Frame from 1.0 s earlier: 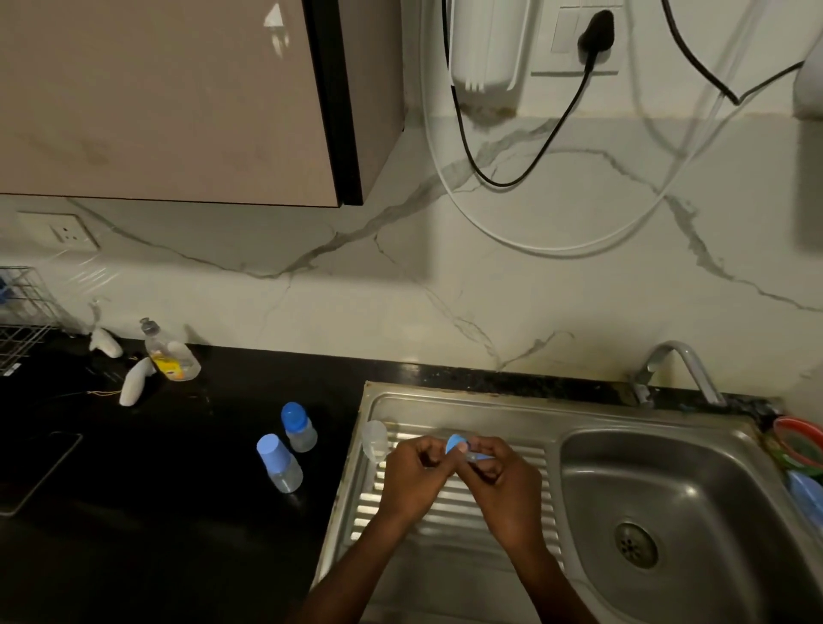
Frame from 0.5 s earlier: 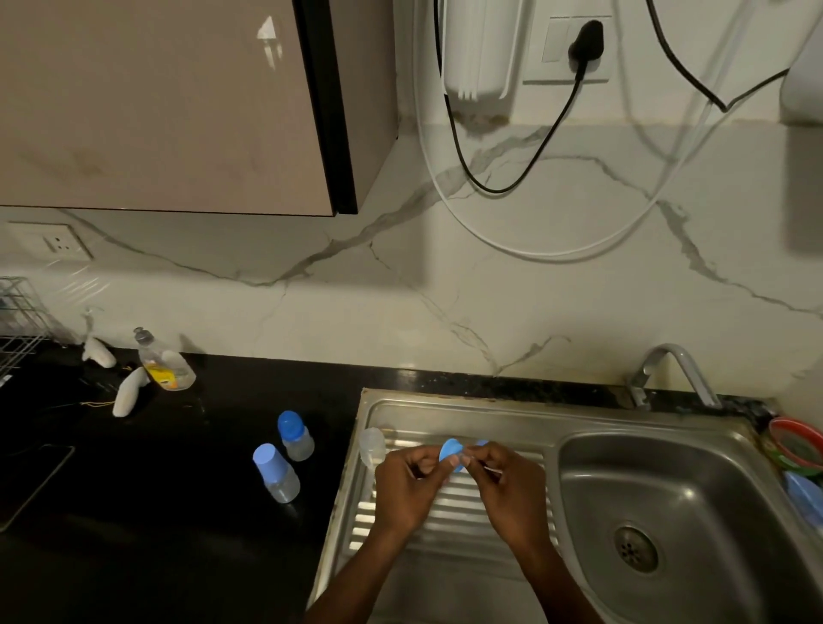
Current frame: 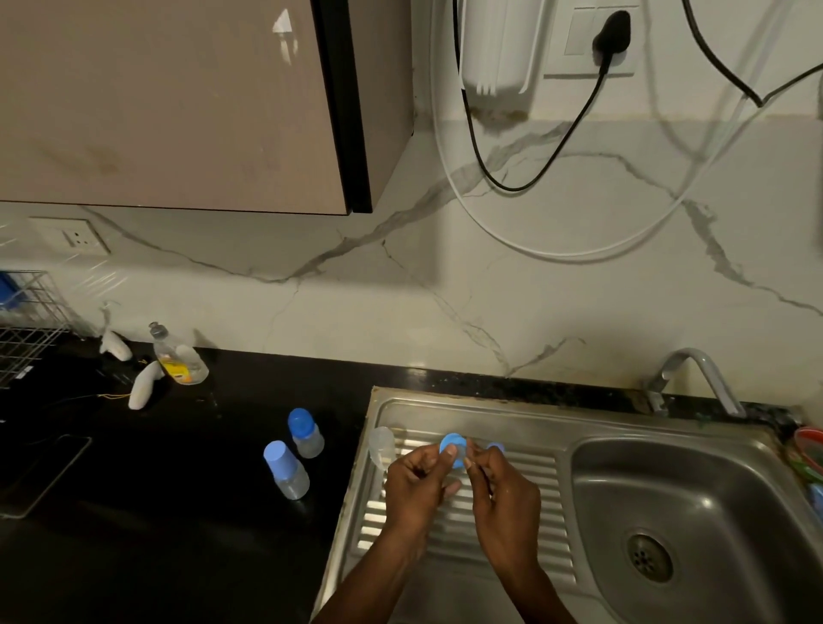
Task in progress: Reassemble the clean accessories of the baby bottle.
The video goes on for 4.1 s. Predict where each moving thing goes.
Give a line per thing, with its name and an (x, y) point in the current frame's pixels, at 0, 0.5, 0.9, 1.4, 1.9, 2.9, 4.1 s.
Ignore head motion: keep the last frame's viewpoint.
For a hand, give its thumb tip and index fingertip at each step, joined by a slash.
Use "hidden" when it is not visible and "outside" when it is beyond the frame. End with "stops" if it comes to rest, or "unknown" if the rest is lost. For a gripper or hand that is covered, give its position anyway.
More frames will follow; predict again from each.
blue screw collar with clear teat: (453, 449) (446, 452) (452, 447) (502, 381) (512, 424) (505, 465) (514, 406)
clear baby bottle body: (382, 446) (382, 446) (382, 446) (392, 439) (401, 432) (411, 460) (428, 404)
left hand: (457, 451)/(460, 457) (447, 450)/(440, 479) (455, 449)/(453, 456) (419, 393)/(416, 384) (410, 439)/(407, 417) (418, 463)/(420, 434) (436, 417)/(427, 386)
right hand: (470, 463)/(466, 461) (466, 465)/(465, 471) (450, 475)/(450, 436) (496, 400)/(505, 370) (506, 437)/(511, 409) (492, 464)/(501, 448) (509, 420)/(516, 401)

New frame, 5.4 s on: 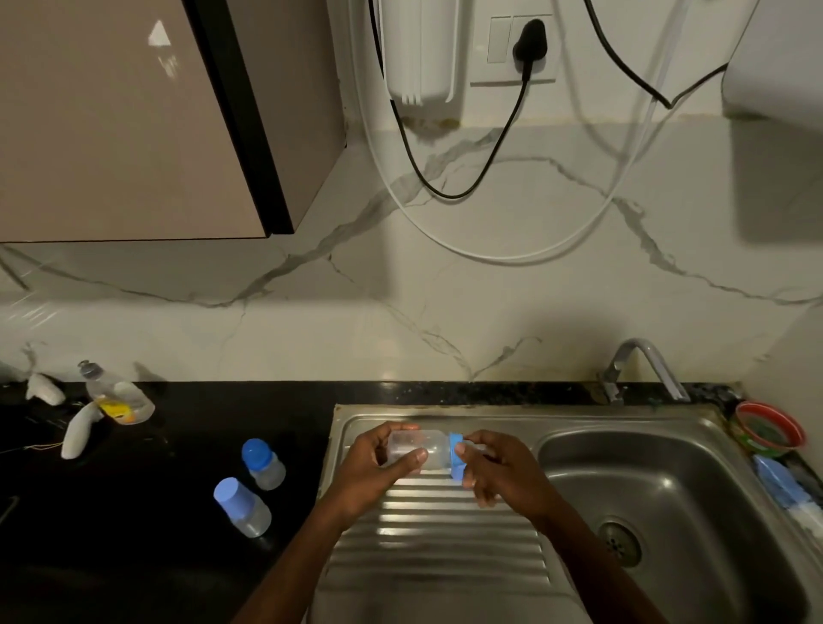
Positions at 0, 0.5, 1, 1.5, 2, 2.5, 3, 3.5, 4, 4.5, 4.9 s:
blue screw collar with clear teat: (459, 458) (462, 456) (455, 450) (401, 453) (406, 321) (415, 323) (403, 362) (430, 478) (424, 488) (370, 473) (322, 447)
clear baby bottle body: (417, 449) (423, 452) (421, 446) (388, 447) (381, 345) (385, 354) (370, 386) (388, 484) (381, 489) (347, 502) (311, 463)
periwinkle blue bottle cap: hidden hidden hidden (457, 466) (511, 322) (540, 298) (520, 346) (467, 480) (450, 489) (381, 454) (324, 431)
left hand: (423, 454)/(417, 429) (428, 451)/(424, 433) (430, 460)/(420, 425) (396, 459)/(390, 433) (398, 364)/(380, 331) (394, 368)/(377, 341) (386, 408)/(362, 370) (394, 496)/(384, 463) (385, 499)/(381, 464) (341, 502)/(360, 509) (235, 498)/(215, 484)
right hand: (461, 442)/(458, 459) (462, 439)/(458, 446) (457, 440)/(450, 447) (456, 468)/(453, 459) (511, 346)/(527, 330) (549, 320)/(573, 297) (525, 367)/(542, 345) (480, 485)/(479, 468) (463, 492)/(461, 470) (351, 492)/(360, 471) (313, 467)/(327, 435)

